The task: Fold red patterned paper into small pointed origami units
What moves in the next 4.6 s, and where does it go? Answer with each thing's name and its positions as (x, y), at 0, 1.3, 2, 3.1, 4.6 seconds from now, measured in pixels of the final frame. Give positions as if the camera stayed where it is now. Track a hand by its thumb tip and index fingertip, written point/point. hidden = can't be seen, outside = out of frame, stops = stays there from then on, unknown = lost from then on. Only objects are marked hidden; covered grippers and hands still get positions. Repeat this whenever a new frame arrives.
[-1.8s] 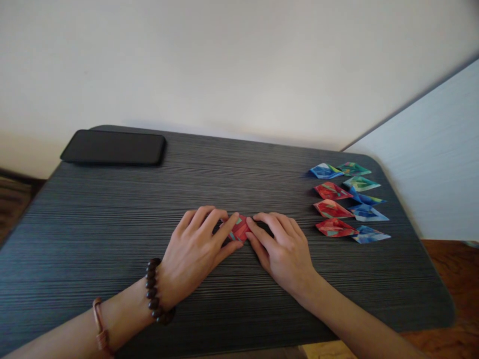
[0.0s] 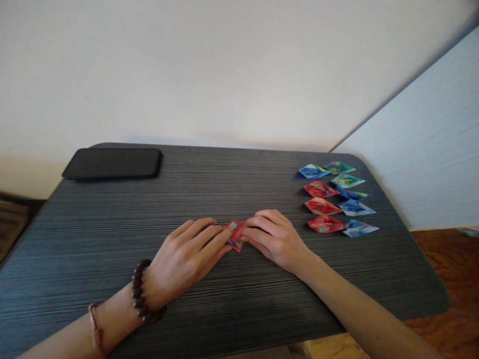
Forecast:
left hand: (225, 246)/(232, 233) (222, 245)/(232, 239) (226, 245)/(233, 238) (229, 246)/(234, 240) (228, 236)/(233, 235)
right hand: (246, 240)/(240, 235) (250, 245)/(239, 244) (248, 246)/(237, 244) (243, 243)/(237, 243) (243, 234)/(239, 235)

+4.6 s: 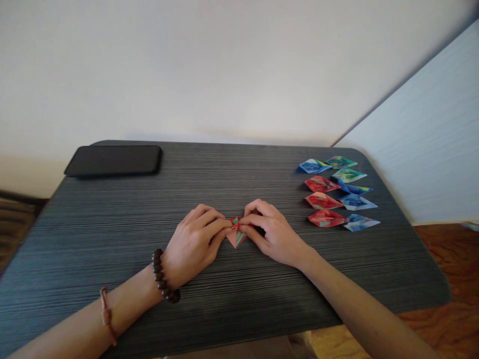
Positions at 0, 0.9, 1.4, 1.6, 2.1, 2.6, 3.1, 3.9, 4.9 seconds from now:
red patterned origami paper: (236, 232) (236, 229) (237, 229) (238, 228) (238, 227) (237, 229) (234, 227) (229, 224) (232, 230)
left hand: (228, 230)/(234, 230) (227, 226)/(232, 222) (228, 225)/(235, 219) stops
right hand: (243, 228)/(239, 230) (243, 218)/(248, 222) (246, 219)/(251, 218) (241, 223)/(247, 221) (256, 218)/(252, 220) (249, 218)/(245, 218) (252, 230)/(236, 217) (244, 227)/(236, 218) (243, 228)/(247, 232)

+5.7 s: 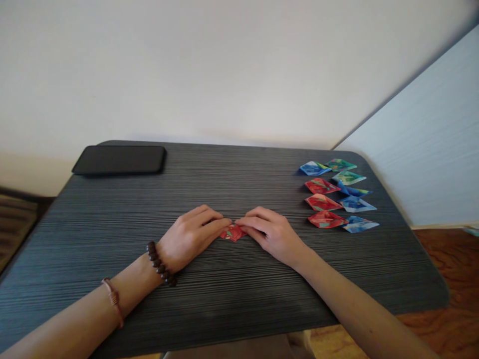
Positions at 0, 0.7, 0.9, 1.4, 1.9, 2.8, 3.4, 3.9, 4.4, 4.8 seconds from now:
left hand: (222, 231)/(231, 224) (222, 241)/(232, 236) (220, 244)/(232, 236) (215, 250)/(235, 237) (218, 251)/(239, 237) (234, 233)/(238, 230) (230, 231)/(234, 221) (230, 233)/(235, 233) (233, 236)/(235, 242) (224, 226)/(234, 240)
right hand: (245, 229)/(236, 224) (247, 236)/(240, 233) (248, 238)/(242, 234) (248, 240)/(239, 231) (253, 236)/(243, 226) (243, 234)/(247, 230) (241, 229)/(242, 228) (237, 234)/(240, 239) (238, 233)/(243, 243) (242, 230)/(235, 237)

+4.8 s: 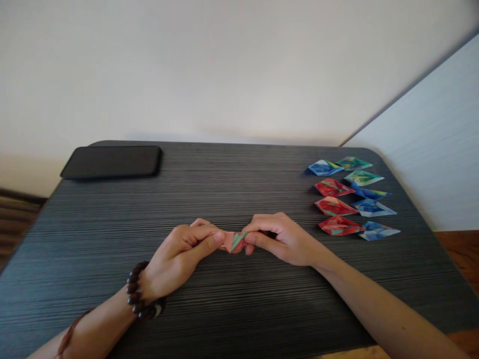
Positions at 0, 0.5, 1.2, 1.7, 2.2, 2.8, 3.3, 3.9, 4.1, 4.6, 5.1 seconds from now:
red patterned origami paper: (234, 241) (237, 242) (235, 241) (236, 237) (234, 241) (236, 240) (233, 228) (229, 223) (236, 235) (241, 236) (230, 239)
left hand: (226, 237)/(237, 252) (234, 239)/(242, 245) (236, 245)/(236, 240) (227, 230)/(234, 245) (236, 244)/(233, 241) (230, 233)/(234, 247) (230, 235)/(230, 230) (229, 231)/(231, 218) (237, 246)/(238, 230) (234, 243)/(237, 229) (226, 235)/(231, 221)
right hand: (246, 241)/(238, 248) (247, 246)/(236, 246) (243, 248)/(239, 245) (249, 236)/(240, 245) (241, 246)/(242, 247) (247, 237)/(246, 243) (248, 235)/(244, 236) (236, 253)/(236, 239) (239, 241)/(243, 242) (247, 236)/(243, 227) (241, 238)/(232, 232)

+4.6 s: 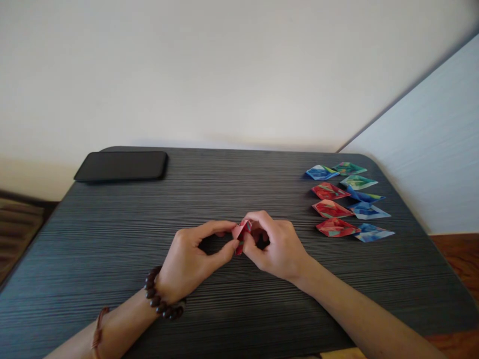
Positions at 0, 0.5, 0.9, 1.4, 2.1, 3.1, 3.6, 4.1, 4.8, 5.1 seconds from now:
red patterned origami paper: (242, 235) (232, 238) (233, 239) (231, 241) (229, 239) (232, 239) (230, 235) (233, 232) (235, 239) (234, 242)
left hand: (235, 243)/(238, 229) (227, 234)/(232, 222) (226, 236)/(232, 228) (228, 235)/(227, 234) (228, 235)/(231, 223) (235, 236)/(238, 226) (232, 233)/(233, 221) (231, 230)/(238, 223) (237, 239)/(239, 237) (237, 240)/(237, 243)
right hand: (247, 236)/(244, 227) (242, 237)/(234, 232) (243, 238)/(239, 233) (243, 239)/(239, 238) (244, 240)/(235, 238) (242, 236)/(238, 230) (248, 234)/(237, 233) (252, 236)/(238, 235) (242, 238)/(243, 239) (243, 241)/(242, 244)

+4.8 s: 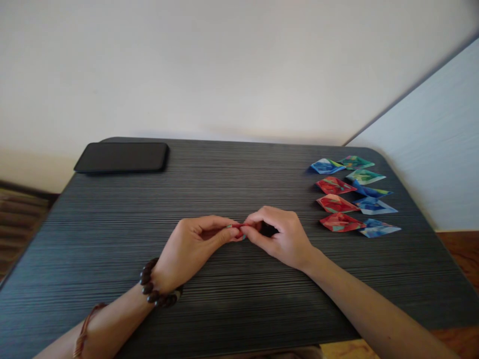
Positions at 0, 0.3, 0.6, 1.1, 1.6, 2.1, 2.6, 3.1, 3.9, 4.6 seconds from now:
left hand: (240, 232)/(242, 230) (240, 233)/(240, 236) (243, 243)/(243, 228) (244, 244)/(236, 249) (235, 230)/(240, 234) (234, 233)/(238, 227) (234, 239)/(236, 233) (235, 232)/(235, 233) (237, 232)/(239, 235) (240, 242)/(240, 230)
right hand: (245, 231)/(246, 233) (246, 234)/(244, 237) (246, 231)/(247, 233) (243, 233)/(246, 240) (239, 242)/(255, 243) (238, 244)/(255, 247) (239, 240)/(252, 242) (240, 241)/(257, 244) (246, 235)/(247, 236) (243, 232)/(244, 234)

